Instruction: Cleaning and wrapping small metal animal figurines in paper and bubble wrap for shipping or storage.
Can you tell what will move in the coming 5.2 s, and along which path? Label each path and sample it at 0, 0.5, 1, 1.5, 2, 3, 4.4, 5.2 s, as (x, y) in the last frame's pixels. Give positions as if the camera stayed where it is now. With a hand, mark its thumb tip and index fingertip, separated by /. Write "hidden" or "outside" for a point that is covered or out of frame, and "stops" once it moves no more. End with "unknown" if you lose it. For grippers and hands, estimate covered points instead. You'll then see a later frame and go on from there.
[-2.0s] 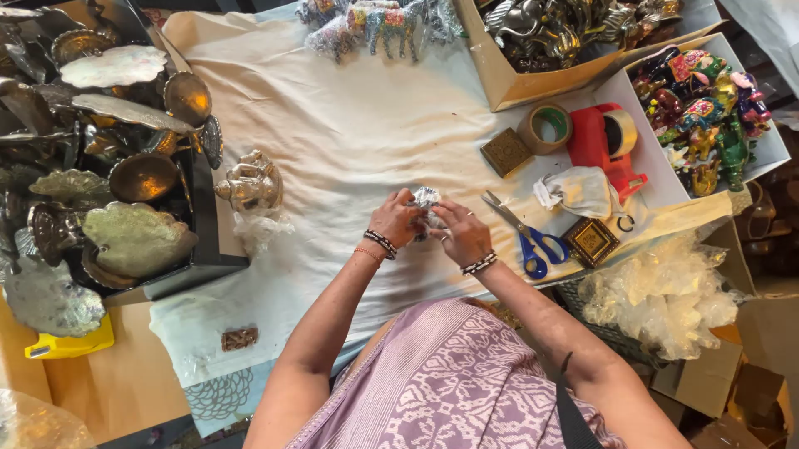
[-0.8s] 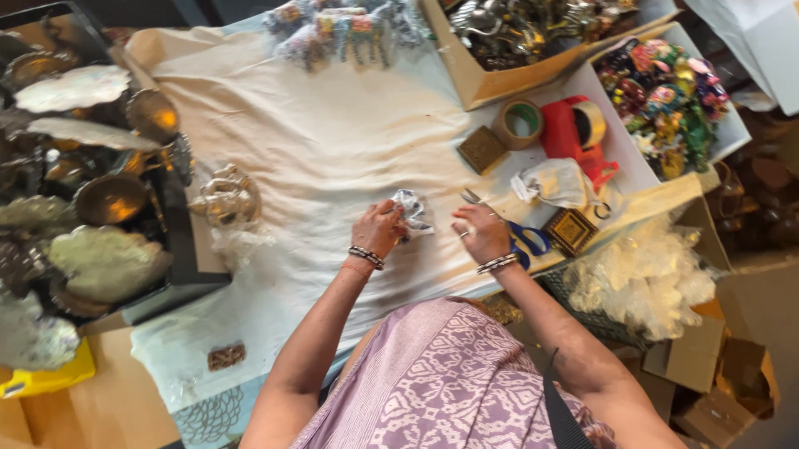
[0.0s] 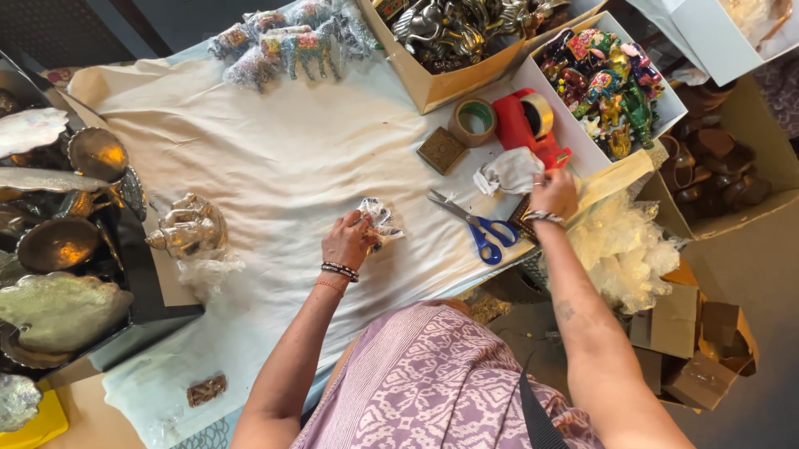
plastic-wrapped painted elephant figurine: (378, 221) (378, 221) (372, 220) (361, 220) (358, 220) (355, 221) (354, 219) (360, 216)
red tape dispenser: (529, 127) (529, 127) (525, 134) (517, 135) (516, 136) (525, 136) stops
crumpled white cleaning cloth: (509, 171) (495, 178) stops
strip of clear tape: hidden hidden hidden hidden hidden (536, 142) (538, 184) (548, 201)
left hand: (373, 239)/(370, 218) (373, 240)/(369, 219) (367, 237)/(361, 214) (356, 236)/(348, 218) (359, 238)/(346, 215) (359, 241)/(336, 208) (360, 240)/(337, 207) (357, 229)/(351, 216)
right hand: (534, 180)/(544, 185) (508, 186)/(508, 183) (573, 148)/(580, 147) (551, 149)/(551, 155) (532, 149)/(533, 154) (544, 145)/(544, 150) (546, 201)/(542, 209) (546, 199)/(542, 205)

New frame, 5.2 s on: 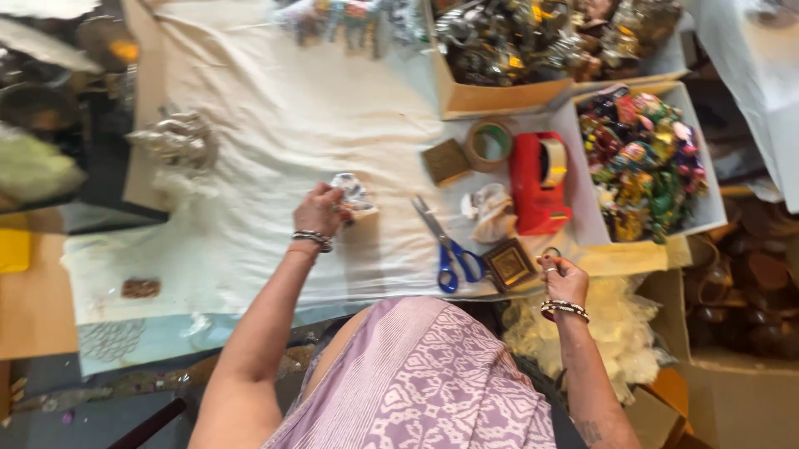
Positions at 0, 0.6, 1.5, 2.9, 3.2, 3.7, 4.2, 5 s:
strip of clear tape: (547, 258) (349, 168) (350, 183) hidden hidden hidden hidden hidden
left hand: (344, 208)/(343, 194) (358, 212)/(355, 194) (357, 214)/(349, 198) (358, 217)/(347, 185) (358, 217)/(346, 184) (355, 216)/(345, 185) (349, 214)/(342, 188) (327, 214)/(336, 189)
right hand: (545, 256)/(540, 260) (342, 148)/(341, 158) (345, 163)/(344, 169) (371, 213)/(373, 216) (373, 216)/(378, 221) (370, 216)/(376, 222) (362, 217)/(377, 228) (364, 226)/(350, 201)

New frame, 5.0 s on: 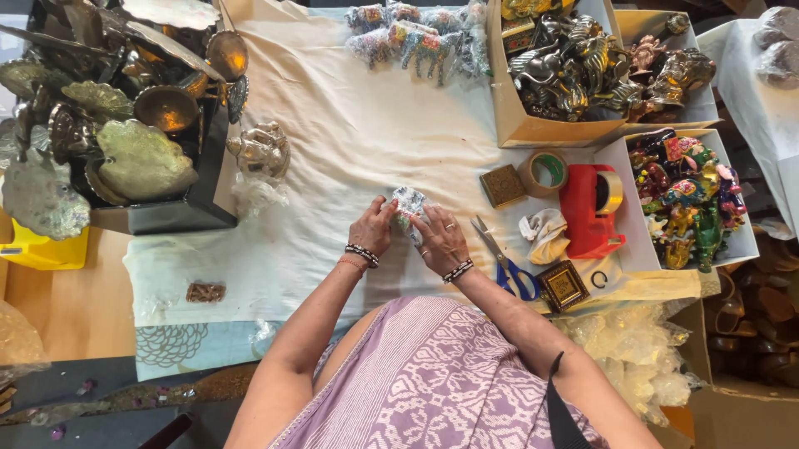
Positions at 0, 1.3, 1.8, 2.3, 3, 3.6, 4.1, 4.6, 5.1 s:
plastic-wrapped painted elephant figurine: (408, 208) (440, 220) (438, 222) (439, 223) (422, 217) (383, 202) (378, 154) (341, 57) (328, 55)
right hand: (423, 238)/(414, 214) (465, 210)/(456, 220) (464, 211)/(454, 220) (464, 213)/(454, 221) (445, 202)/(436, 205) (433, 216)/(438, 186) (433, 220)/(436, 188) (433, 217)/(435, 184) (438, 218)/(441, 183)

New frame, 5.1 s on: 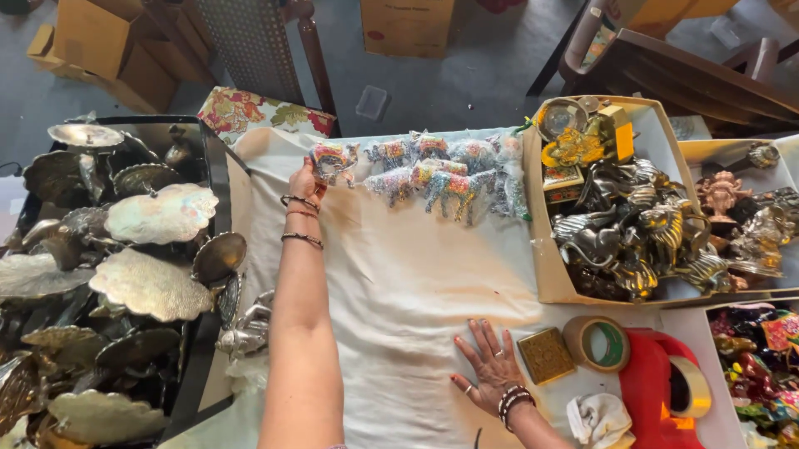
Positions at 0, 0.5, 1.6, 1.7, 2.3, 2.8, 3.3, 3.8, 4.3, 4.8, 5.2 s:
pale plastic-wrapped animal figurine: (391, 183) (391, 183) hidden hidden hidden hidden hidden (389, 181) (378, 159) (378, 165) (374, 169)
left hand: (307, 154)/(318, 159) (365, 176)/(327, 154) (419, 184)/(395, 159) (423, 186)/(394, 157) (412, 171)/(398, 150) (421, 183)/(422, 163) (416, 169)/(401, 141) (402, 192)/(397, 168) (391, 169)/(389, 144) (383, 174)/(389, 152) (436, 177)/(422, 150)

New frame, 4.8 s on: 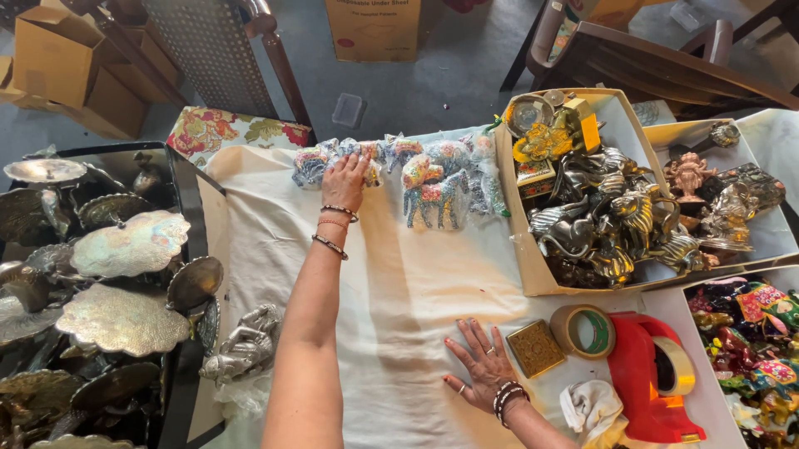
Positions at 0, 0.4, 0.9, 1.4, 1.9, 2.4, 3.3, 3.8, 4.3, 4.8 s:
pale plastic-wrapped animal figurine: (355, 171) (351, 176) (351, 176) (351, 176) (351, 176) (351, 176) (351, 176) (355, 176) (347, 185) (347, 185)
small plastic-wrapped colourful animal figurine: (421, 170) (419, 169) (422, 144) (448, 162) stops
plastic-wrapped painted camel figurine: (434, 197) (434, 197) (434, 197) (434, 197) (439, 198) (418, 179) (416, 180) (407, 180) (412, 180) (407, 190)
left hand: (361, 180)/(366, 156) (415, 178)/(398, 152) (419, 157)/(409, 141) (446, 218)/(433, 175) (439, 220)/(430, 187) (420, 191)/(418, 157) (401, 188)/(399, 160) (353, 176)/(348, 161) (423, 200)/(423, 172) (403, 346)/(401, 308)

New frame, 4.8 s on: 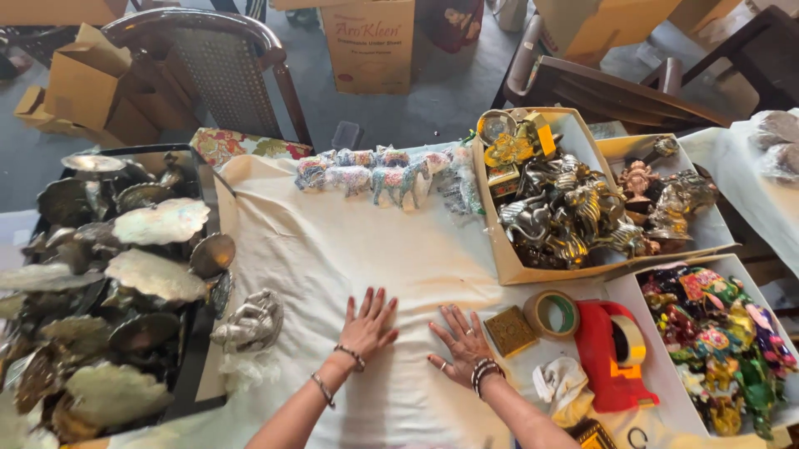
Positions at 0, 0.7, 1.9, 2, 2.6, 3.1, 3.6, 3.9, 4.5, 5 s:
crumpled white cleaning cloth: (563, 388) (563, 388) (563, 388) (563, 388) (563, 388) (565, 361) (520, 372) outside (478, 408) (733, 374)
left hand: (396, 331)/(394, 297) (378, 387)/(377, 351) (354, 415)/(370, 347) (353, 416)/(370, 347) (362, 415)/(373, 343) stops
right hand: (431, 359)/(432, 323) (422, 358)/(421, 329) outside outside outside (522, 376)/(527, 358) (514, 374)/(510, 365) outside (482, 400)/(476, 390) (716, 370)/(752, 363)

